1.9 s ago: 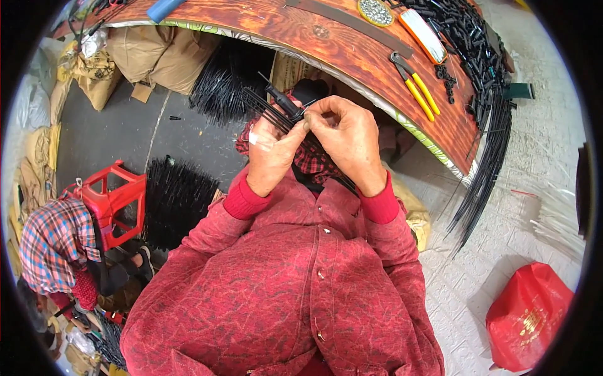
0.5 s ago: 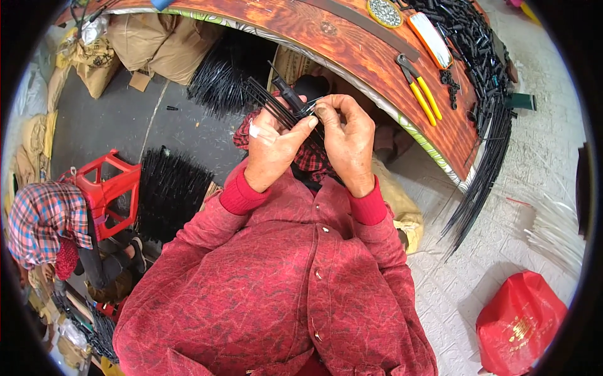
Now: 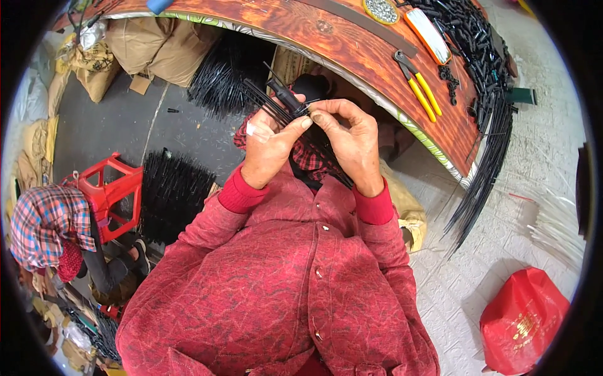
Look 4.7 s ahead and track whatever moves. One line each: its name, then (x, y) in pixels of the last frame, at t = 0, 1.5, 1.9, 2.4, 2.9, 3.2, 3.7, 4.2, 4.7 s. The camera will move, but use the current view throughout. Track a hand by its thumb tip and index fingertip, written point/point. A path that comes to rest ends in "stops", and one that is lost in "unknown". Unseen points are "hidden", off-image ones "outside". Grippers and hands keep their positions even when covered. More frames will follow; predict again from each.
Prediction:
black umbrella frame with ribs and plastic hub: (300, 112) (350, 5) (360, 3) (365, 1) (367, 4) (368, 9) (385, 7) (369, 23) (381, 23)
left hand: (308, 120)/(301, 98) (358, 14)/outside (365, 16)/outside (375, 11)/outside (376, 18)/outside (378, 24)/outside (406, 26)/outside (378, 41)/(387, 12) (399, 40)/(398, 13)
right hand: (319, 115)/(318, 109) (361, 38)/(362, 34) (371, 34)/(369, 33) (371, 33)/(378, 36) (368, 36)/(378, 38) (369, 38)/(380, 38) (390, 41)/(380, 29) (403, 44)/(334, 26) (400, 38)/(345, 30)

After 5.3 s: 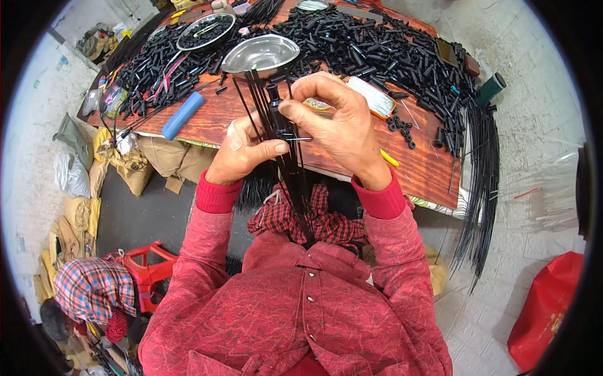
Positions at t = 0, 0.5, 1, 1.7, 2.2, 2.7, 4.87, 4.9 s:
black umbrella frame with ribs and plastic hub: (283, 133) (279, 134) (276, 136) (276, 141) (285, 132) (288, 130) (301, 126) (301, 126)
left hand: (285, 146)/(290, 118) (283, 146)/(289, 120) (282, 147)/(286, 121) (284, 160)/(289, 133) (296, 144)/(295, 116) (300, 141)/(300, 119) (312, 135)/(315, 111) (311, 135)/(314, 111)
right hand: (293, 108)/(294, 98) (306, 147)/(305, 143) (299, 148)/(295, 148) (290, 149)/(293, 159) (305, 138)/(304, 146) (320, 134)/(327, 120) (364, 160)/(373, 150) (364, 160)/(373, 151)

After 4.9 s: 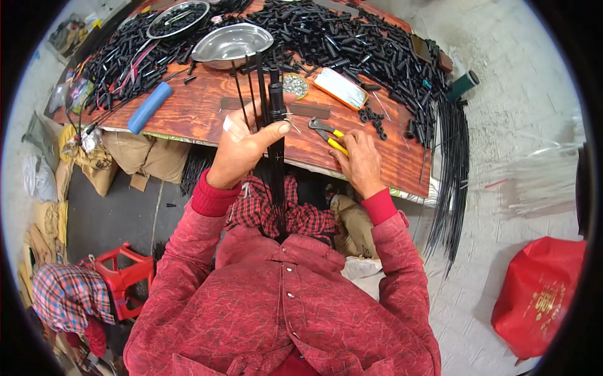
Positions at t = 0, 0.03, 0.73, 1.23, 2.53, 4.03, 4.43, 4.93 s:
black umbrella frame with ribs and plastic hub: (277, 117) (277, 117) (293, 122) (291, 128) (281, 115) (273, 135) (274, 152) (277, 140)
yellow-handled cutting pliers: (335, 139) (336, 138) (350, 152) (354, 149) (350, 132) (343, 149) (347, 175) (343, 161)
left hand: (289, 126)/(291, 101) (288, 126)/(291, 101) (303, 131)/(308, 113) (306, 137)/(307, 121) (293, 133)/(296, 111) (287, 148)/(291, 124) (288, 166)/(297, 138) (292, 151)/(298, 129)
right hand: (336, 151)/(345, 141) (336, 151)/(345, 142) (345, 155)/(346, 169) (348, 164)/(366, 166) (356, 161)/(361, 120) (376, 174)/(356, 127) (374, 185)/(363, 168) (356, 190)/(367, 146)

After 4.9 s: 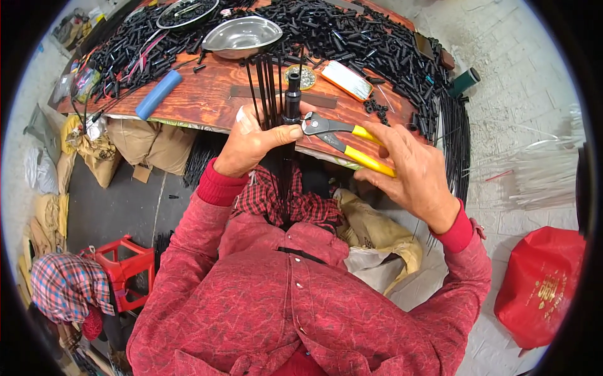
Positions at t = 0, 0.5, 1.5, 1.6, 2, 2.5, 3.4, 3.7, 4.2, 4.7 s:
yellow-handled cutting pliers: (351, 142) (348, 152) (342, 146) (341, 146) (338, 151) (338, 145) (341, 152) stops
left hand: (303, 131)/(309, 111) (300, 138)/(306, 115) (295, 133)/(298, 103) (295, 134)/(298, 103) (291, 135)/(297, 106) (290, 136)/(296, 116) (297, 138)/(302, 120) (300, 142)/(308, 122) (297, 141)/(303, 118) (297, 140)/(304, 118)
right hand: (364, 171)/(375, 127) (362, 154)/(358, 181) (359, 165)/(349, 145) (359, 166)/(348, 147) (350, 165)/(348, 173) (354, 173)/(359, 133) (353, 180)/(351, 190) (352, 182)/(340, 178) (359, 167)/(343, 155) (355, 164)/(352, 157)

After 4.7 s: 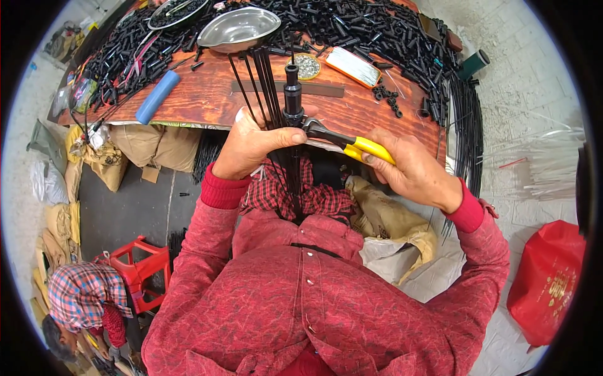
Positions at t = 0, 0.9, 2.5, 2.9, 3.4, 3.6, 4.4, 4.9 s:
black umbrella frame with ribs and plastic hub: (292, 120) (287, 108) (288, 105) (287, 106) (285, 106) (280, 104) (268, 105) (281, 110)
yellow-handled cutting pliers: (352, 147) (351, 139) (343, 135) (342, 136) (341, 134) (331, 135) (318, 140) (303, 166)
left hand: (304, 137)/(309, 112) (285, 109)/(298, 92) (291, 104)/(301, 98) (290, 105)/(300, 98) (287, 106)/(298, 99) (280, 104)/(294, 99) (269, 105)/(283, 98) (275, 111)/(298, 104)
right hand: (367, 158)/(363, 151) (364, 153)/(353, 150) (360, 149)/(340, 150) (359, 154)/(334, 148) (357, 151)/(336, 152) (346, 152)/(325, 156) (332, 153)/(309, 167) (310, 173)/(309, 204)

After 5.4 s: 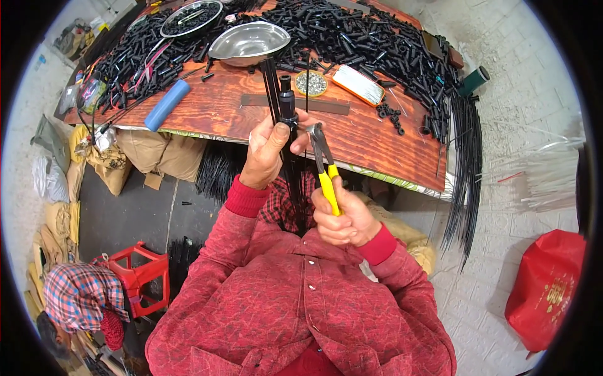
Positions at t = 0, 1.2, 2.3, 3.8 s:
black umbrella frame with ribs and plastic hub: (287, 121) (265, 100) (252, 95) (258, 100)
yellow-handled cutting pliers: (328, 173) (354, 126) (309, 80) (327, 76)
left hand: (284, 122)/(303, 115) (259, 97)/(276, 93) (252, 96)/(263, 100) (258, 98)/(270, 93)
right hand: (337, 175)/(327, 210) (349, 135)/(360, 130) (313, 86)/(319, 81) (312, 79)/(311, 85)

